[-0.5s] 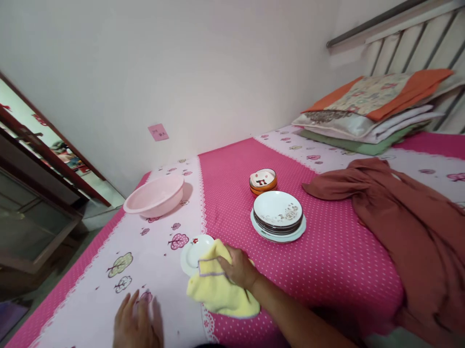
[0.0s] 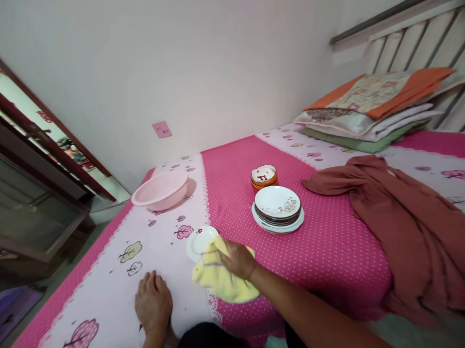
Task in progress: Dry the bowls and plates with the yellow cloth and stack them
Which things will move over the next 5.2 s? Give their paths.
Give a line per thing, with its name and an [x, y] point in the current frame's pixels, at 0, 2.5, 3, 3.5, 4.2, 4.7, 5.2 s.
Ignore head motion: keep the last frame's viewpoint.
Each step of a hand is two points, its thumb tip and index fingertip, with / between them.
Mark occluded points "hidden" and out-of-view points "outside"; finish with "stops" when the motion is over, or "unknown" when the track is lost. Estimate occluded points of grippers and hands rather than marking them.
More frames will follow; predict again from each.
yellow cloth: [222, 276] hidden hidden hidden [224, 230] [225, 232] [223, 226]
small white plate with red flowers: [203, 245] [188, 242] [191, 233] [201, 233] [207, 228] [215, 230] [218, 233]
left hand: [159, 277]/[159, 272] [179, 241]/[178, 238] [177, 237]/[182, 227] [190, 233]/[195, 222] [199, 231]/[210, 224] [200, 234]/[211, 231] [205, 230]/[215, 221]

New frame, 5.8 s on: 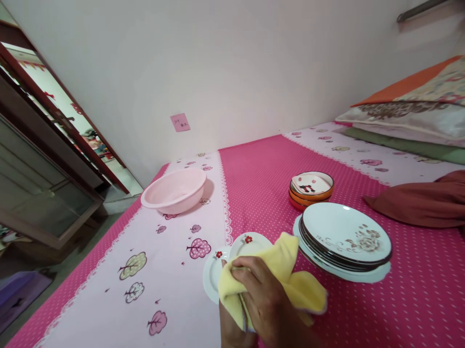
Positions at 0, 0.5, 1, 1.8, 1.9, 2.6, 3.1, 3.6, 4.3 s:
yellow cloth: [275, 276] [262, 262] [274, 282] [268, 288] [267, 293] [269, 315] [279, 306] [267, 309] [272, 297]
small white plate with red flowers: [251, 263] [255, 274] [253, 276] [248, 280] [248, 285] [247, 282] [249, 276] [238, 275] [246, 255]
left hand: [217, 269]/[230, 260] [233, 261]/[246, 250] unknown
right hand: [246, 282]/[228, 277] [268, 249]/[258, 242] [245, 295]/[231, 297] [262, 262]/[254, 241] [259, 270]/[253, 248] [249, 273]/[246, 251] [255, 265]/[252, 265] [244, 266]/[240, 264] [256, 248]/[253, 252]

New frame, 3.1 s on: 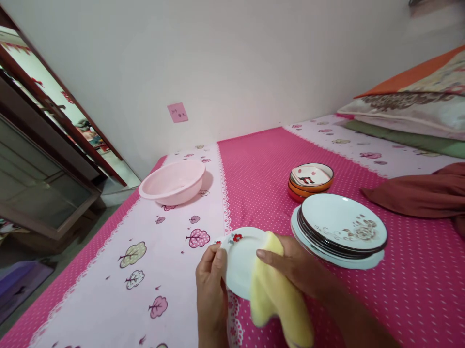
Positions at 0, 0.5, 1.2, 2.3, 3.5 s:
yellow cloth: [276, 290] [265, 293] [270, 282] [271, 288] hidden
small white plate with red flowers: [247, 263] [236, 263] [244, 243] [256, 239] [267, 208]
left hand: [226, 248]/[229, 249] [217, 245]/[222, 245] [229, 244]/[231, 250] [242, 244]/[241, 259] [262, 183]/[257, 195]
right hand: [253, 252]/[250, 253] [243, 254]/[239, 252] [255, 236]/[252, 240] [262, 250]/[254, 237] unknown

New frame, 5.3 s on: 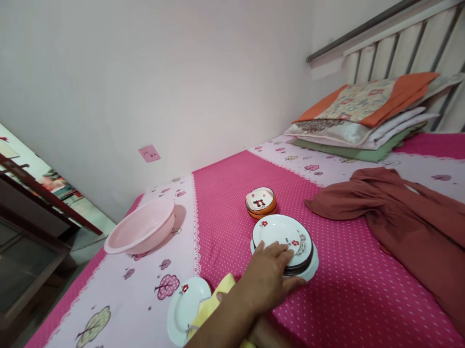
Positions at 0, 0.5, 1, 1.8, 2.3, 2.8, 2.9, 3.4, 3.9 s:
yellow cloth: hidden [213, 311] [242, 297] [235, 299] [235, 301] [234, 301] [230, 308] [232, 313] [239, 306]
small white plate with red flowers: [189, 310] [189, 310] [189, 310] [189, 311] [186, 282] [196, 279] [205, 279] [232, 288] [214, 286]
left hand: [307, 281]/[297, 251] [304, 283]/[300, 252] [162, 307]/[160, 313] [173, 312]/[167, 316] [179, 292]/[178, 277] [185, 283]/[190, 268] [193, 278]/[202, 264] [212, 286]/[228, 282] [194, 290]/[213, 280]

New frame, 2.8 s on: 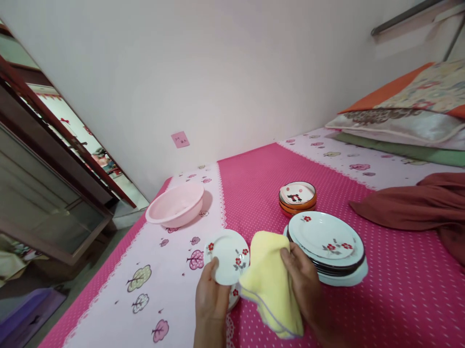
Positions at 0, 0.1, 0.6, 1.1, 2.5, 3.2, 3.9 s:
yellow cloth: [270, 282] [267, 287] [272, 292] [274, 288] [271, 306] [280, 313] [277, 319]
small white plate with red flowers: [227, 256] [237, 257] [264, 271] [246, 264] [246, 267] [262, 316] [251, 300]
left hand: [219, 257]/[222, 245] [227, 254]/[235, 243] [246, 264]/[262, 264] [229, 264]/[248, 259] [229, 262]/[237, 253] [272, 290]/[275, 294] [248, 272]/[250, 274]
right hand: [280, 248]/[276, 253] [274, 256]/[269, 251] [260, 276]/[246, 268] [262, 282]/[251, 284] [268, 262]/[264, 262] [283, 301]/[262, 289] [263, 285]/[262, 282]

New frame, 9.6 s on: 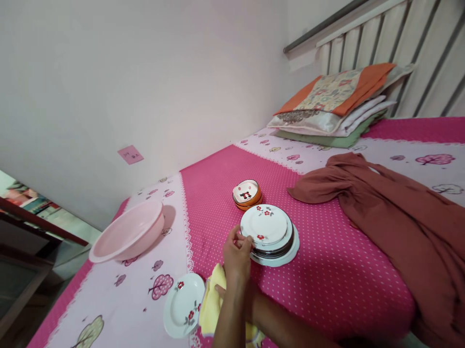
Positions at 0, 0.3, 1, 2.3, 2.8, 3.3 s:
yellow cloth: hidden [234, 323] [231, 314] hidden [220, 306] [223, 339]
small white plate with red flowers: [185, 304] [185, 304] [186, 308] [152, 312] [201, 343] [194, 345]
left hand: [252, 235]/[243, 226] [215, 262]/[212, 253] [171, 308]/[167, 314] [138, 304]/[138, 297] [201, 299]/[212, 294] [191, 295]/[193, 295]

